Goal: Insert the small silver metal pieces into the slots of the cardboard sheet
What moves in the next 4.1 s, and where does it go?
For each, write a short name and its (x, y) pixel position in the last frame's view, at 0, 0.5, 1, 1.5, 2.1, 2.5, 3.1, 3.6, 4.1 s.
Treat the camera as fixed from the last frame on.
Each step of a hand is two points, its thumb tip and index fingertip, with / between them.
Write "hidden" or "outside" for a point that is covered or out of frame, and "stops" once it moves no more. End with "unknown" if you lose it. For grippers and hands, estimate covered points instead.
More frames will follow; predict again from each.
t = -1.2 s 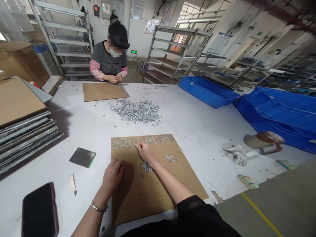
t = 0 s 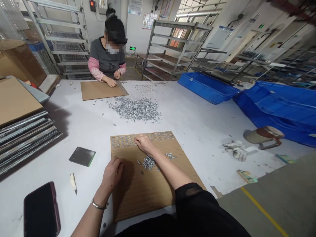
right hand: (136, 141)/(135, 143) (141, 159)/(141, 162) (141, 143)/(141, 145) (142, 144)/(142, 141) (146, 151)/(144, 154) (150, 154)/(147, 156) (153, 144)/(150, 145) (146, 143)/(145, 146) (145, 141)/(145, 144)

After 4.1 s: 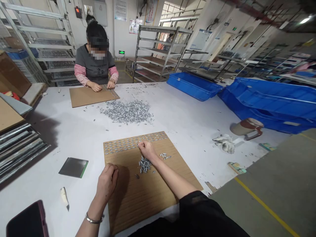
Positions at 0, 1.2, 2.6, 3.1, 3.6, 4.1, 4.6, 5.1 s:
right hand: (139, 144)/(139, 148) (146, 149)/(145, 148) (151, 150)/(149, 151) (150, 146)/(150, 148) (146, 144)/(146, 144) (146, 144)/(146, 145) (143, 144)/(142, 146) (143, 141)/(142, 143)

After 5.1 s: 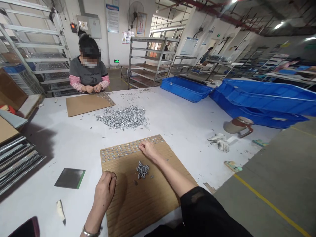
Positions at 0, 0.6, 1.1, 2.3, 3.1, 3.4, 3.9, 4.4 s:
right hand: (141, 147)/(140, 149) (150, 163)/(148, 164) (153, 152)/(151, 154) (157, 141)/(157, 142) (161, 153)/(157, 153) (160, 149)/(157, 151) (155, 146)/(153, 148) (153, 145)/(152, 145)

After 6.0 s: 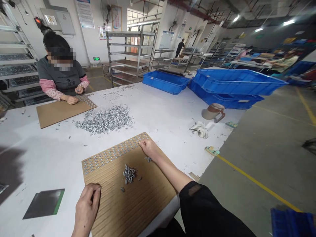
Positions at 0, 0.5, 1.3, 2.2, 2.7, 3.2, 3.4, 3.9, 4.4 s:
right hand: (140, 142)/(142, 147) (140, 143)/(141, 144) (146, 156)/(145, 158) (145, 142)/(144, 144) (154, 154)/(152, 155) (149, 140)/(147, 140) (146, 140)/(146, 141) (152, 155)/(149, 157) (153, 144)/(151, 146)

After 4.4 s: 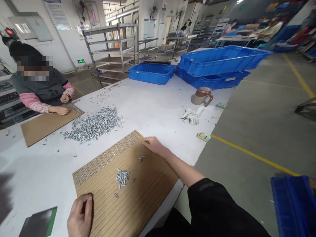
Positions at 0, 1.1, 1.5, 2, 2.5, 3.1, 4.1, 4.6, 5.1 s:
small bunch of silver metal pieces: (122, 178) (123, 180) (124, 182) (124, 182) (125, 183) (123, 183) (121, 183) (121, 183) (118, 193)
left hand: (91, 200)/(91, 199) (117, 198)/(122, 198) (100, 202)/(105, 202) (80, 194)/(83, 195) (79, 193)/(82, 195) (81, 192)/(86, 194) (81, 190)/(86, 186) (83, 189)/(88, 186) (75, 193)/(79, 190)
right hand: (144, 143)/(142, 146) (121, 173)/(120, 175) (122, 173)/(122, 175) (96, 187)/(97, 191) (88, 187)/(91, 186) (120, 175)/(120, 178) (95, 183)/(93, 187) (95, 183)/(95, 185) (115, 185)/(115, 186)

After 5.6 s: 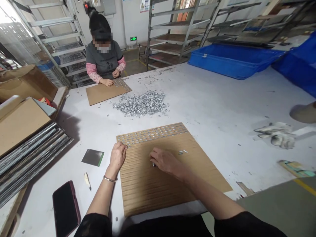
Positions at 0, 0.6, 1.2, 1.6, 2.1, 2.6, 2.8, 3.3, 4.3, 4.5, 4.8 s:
left hand: (126, 147)/(128, 149) (125, 154)/(127, 154) (129, 157)/(131, 157) (128, 156)/(130, 157) (131, 157)/(133, 157) (150, 155)/(153, 156) (152, 155)/(155, 156) (150, 149)/(153, 147) (135, 158)/(133, 160) stops
right hand: (153, 160)/(153, 162) (139, 150)/(139, 153) (136, 148)/(136, 148) (135, 146)/(134, 148) (146, 140)/(146, 143) (154, 150)/(154, 151) (157, 144)/(154, 144) (147, 136)/(145, 137) (140, 142)/(140, 146) (140, 143)/(141, 144) (137, 144)/(135, 145)

